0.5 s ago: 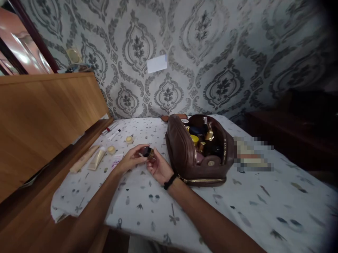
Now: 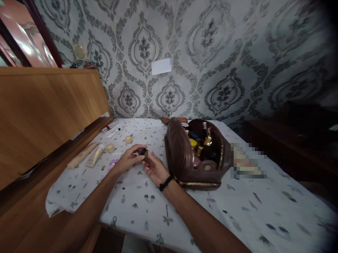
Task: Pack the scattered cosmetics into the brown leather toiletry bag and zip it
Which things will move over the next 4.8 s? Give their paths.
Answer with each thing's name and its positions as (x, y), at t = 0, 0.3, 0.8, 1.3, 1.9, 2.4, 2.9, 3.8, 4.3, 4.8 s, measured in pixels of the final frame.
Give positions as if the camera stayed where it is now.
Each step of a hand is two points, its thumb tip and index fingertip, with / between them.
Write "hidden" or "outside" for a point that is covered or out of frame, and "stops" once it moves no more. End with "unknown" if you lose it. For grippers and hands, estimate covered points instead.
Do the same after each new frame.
small jar with black lid: (144, 153) (143, 151) (153, 127) (194, 116) hidden hidden hidden hidden hidden hidden
left hand: (145, 156)/(147, 148) (144, 153)/(146, 147) (153, 128)/(154, 122) (195, 120)/(194, 117) (188, 129)/(189, 128) (190, 128)/(189, 128) (189, 131)/(187, 130) (191, 121)/(188, 122) (192, 128)/(192, 127) (193, 129)/(193, 127)

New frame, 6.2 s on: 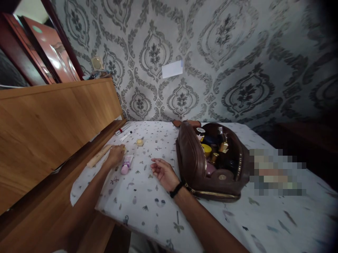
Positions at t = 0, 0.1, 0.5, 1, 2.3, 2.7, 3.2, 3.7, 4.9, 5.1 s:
small cream jar with yellow lid: (123, 149) (123, 149) (152, 155) (154, 159) (185, 136) (215, 139) (209, 144) stops
small cream jar with yellow lid: (140, 143) (140, 143) (140, 143) (140, 143) (140, 143) (140, 143) (140, 143) (140, 143) (142, 142) (152, 152)
left hand: (123, 150)/(126, 148) (123, 151)/(126, 147) (150, 157)/(153, 150) (153, 161)/(154, 156) (185, 139)/(187, 130) (218, 140)/(221, 138) (208, 143)/(210, 143) (218, 139)/(220, 139) (144, 145)/(145, 141) (152, 155)/(154, 148)
right hand: (154, 160)/(153, 160) (154, 160)/(154, 160) (155, 157)/(153, 159) (156, 157)/(156, 159) (165, 155)/(158, 160) (164, 156)/(158, 160) (164, 155)/(159, 160) (164, 155)/(158, 159) (159, 156)/(157, 158) (158, 154)/(155, 157)

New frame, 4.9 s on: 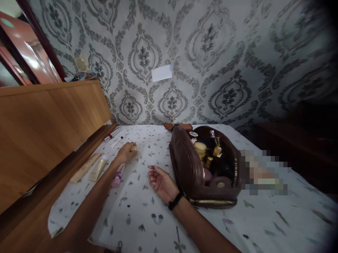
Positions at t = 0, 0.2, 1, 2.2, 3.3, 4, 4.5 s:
small cream jar with yellow lid: (134, 148) (145, 160) (146, 170) (151, 168) hidden hidden hidden
left hand: (136, 152)/(137, 147) (146, 164)/(147, 156) (147, 172)/(148, 168) (150, 169)/(149, 159) (211, 161)/(208, 160) (210, 160)/(206, 157) (202, 167)/(199, 170)

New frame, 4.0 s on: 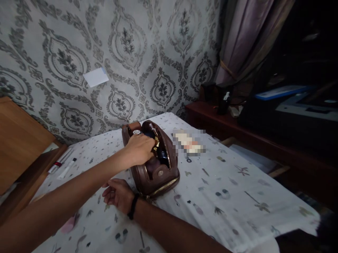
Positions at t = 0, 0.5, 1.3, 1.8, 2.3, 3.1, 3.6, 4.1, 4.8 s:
white tube with black cap: (66, 169) (66, 169) (66, 169) (66, 169) (66, 169) (66, 169) (66, 169) (66, 169) (74, 162)
left hand: (151, 152)/(149, 150) (144, 163)/(143, 166) (145, 143)/(144, 142) (146, 141)/(144, 140) (110, 190)/(117, 186) (54, 196)/(60, 193) (53, 173)/(54, 169) (63, 167)/(65, 168) (75, 160)/(82, 162)

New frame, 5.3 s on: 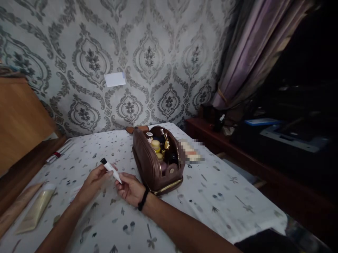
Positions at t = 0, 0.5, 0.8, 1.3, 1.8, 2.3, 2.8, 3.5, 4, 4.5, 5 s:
white tube with black cap: (111, 170) (107, 173) (106, 173) (128, 153) (154, 131) (165, 133) (167, 139) (170, 142) stops
left hand: (112, 170)/(114, 168) (99, 167)/(99, 167) (96, 168)/(95, 165) unknown

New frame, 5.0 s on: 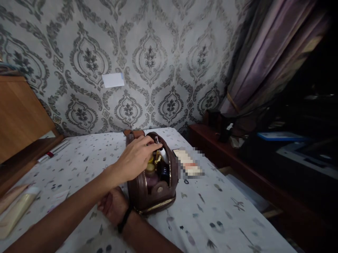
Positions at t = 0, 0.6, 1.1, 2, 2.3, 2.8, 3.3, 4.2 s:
pink and purple tube: (58, 200) (58, 200) (58, 200) (58, 200) (58, 200) (60, 201) (82, 195) (71, 195)
left hand: (150, 150)/(163, 147) (150, 148)/(159, 149) (153, 148)/(160, 146) (65, 182)/(74, 177) (44, 185)/(50, 182) (64, 204)/(58, 205) (79, 201)/(82, 195) (72, 195)/(72, 196)
right hand: (102, 183)/(99, 188) (102, 184)/(100, 189) (102, 183)/(100, 188) (99, 183)/(97, 187) (98, 184)/(96, 188) (100, 183)/(96, 189) (98, 184)/(96, 188) (95, 187)/(95, 187)

